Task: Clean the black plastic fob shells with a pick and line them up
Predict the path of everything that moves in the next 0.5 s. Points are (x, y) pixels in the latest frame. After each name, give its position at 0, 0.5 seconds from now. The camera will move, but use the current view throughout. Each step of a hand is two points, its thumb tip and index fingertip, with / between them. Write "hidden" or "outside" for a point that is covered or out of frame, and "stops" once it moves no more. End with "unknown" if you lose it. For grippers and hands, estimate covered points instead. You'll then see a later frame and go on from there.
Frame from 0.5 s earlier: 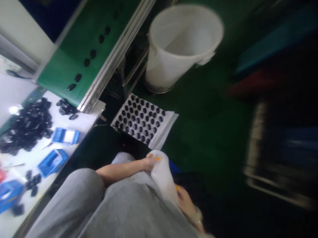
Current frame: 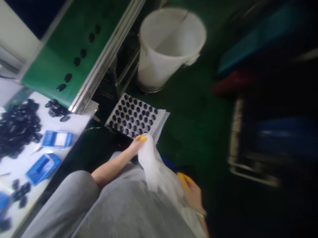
white foam sheet: (161, 175) (170, 162)
right hand: (177, 178)/(175, 173) (206, 181)/(201, 177)

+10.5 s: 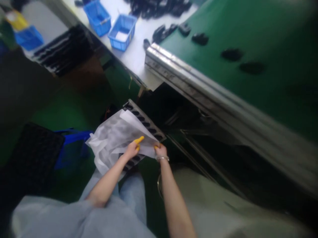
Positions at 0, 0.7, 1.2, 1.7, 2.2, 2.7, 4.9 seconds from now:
white foam sheet: (119, 139) (124, 136) (127, 138) (128, 139) (126, 139) (131, 137) (144, 114)
black plastic compartment tray: (33, 162) (33, 162) (33, 162) (33, 162) (33, 162) (33, 162) (113, 154)
left hand: (137, 148)/(141, 139) (118, 165)/(122, 161) (124, 185)/(130, 173) (122, 179)/(126, 177) (115, 168)/(117, 165) (62, 159)/(65, 157) (96, 128)/(95, 125)

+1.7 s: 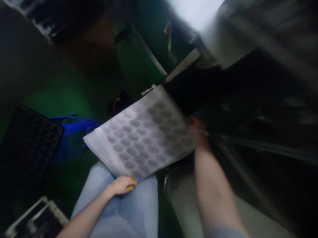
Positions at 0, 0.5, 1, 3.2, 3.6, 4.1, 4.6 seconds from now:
white foam sheet: (143, 138) (141, 139) (147, 136) (173, 107) (177, 102) (181, 96) (175, 93)
black plastic compartment tray: (31, 145) (31, 145) (31, 145) (123, 155) (131, 151) (137, 150) (133, 148)
left hand: (133, 189)/(138, 187) (125, 174)/(127, 170) (59, 154)/(63, 151) (103, 122)/(101, 116) (110, 116)/(108, 109) (121, 116)/(118, 110) (111, 117)/(108, 111)
right hand: (190, 121)/(191, 119) (167, 118)/(171, 111) (161, 120)/(170, 110) (190, 108)/(172, 111) (187, 106)/(174, 110) (175, 106)/(170, 107) (169, 103)/(167, 103)

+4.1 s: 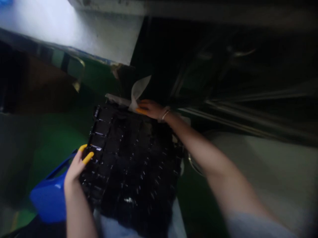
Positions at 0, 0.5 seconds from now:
white foam sheet: (135, 96) (128, 97)
left hand: (93, 152)/(89, 145) (82, 161)/(82, 151)
right hand: (135, 110)/(135, 110) (128, 110)/(129, 109)

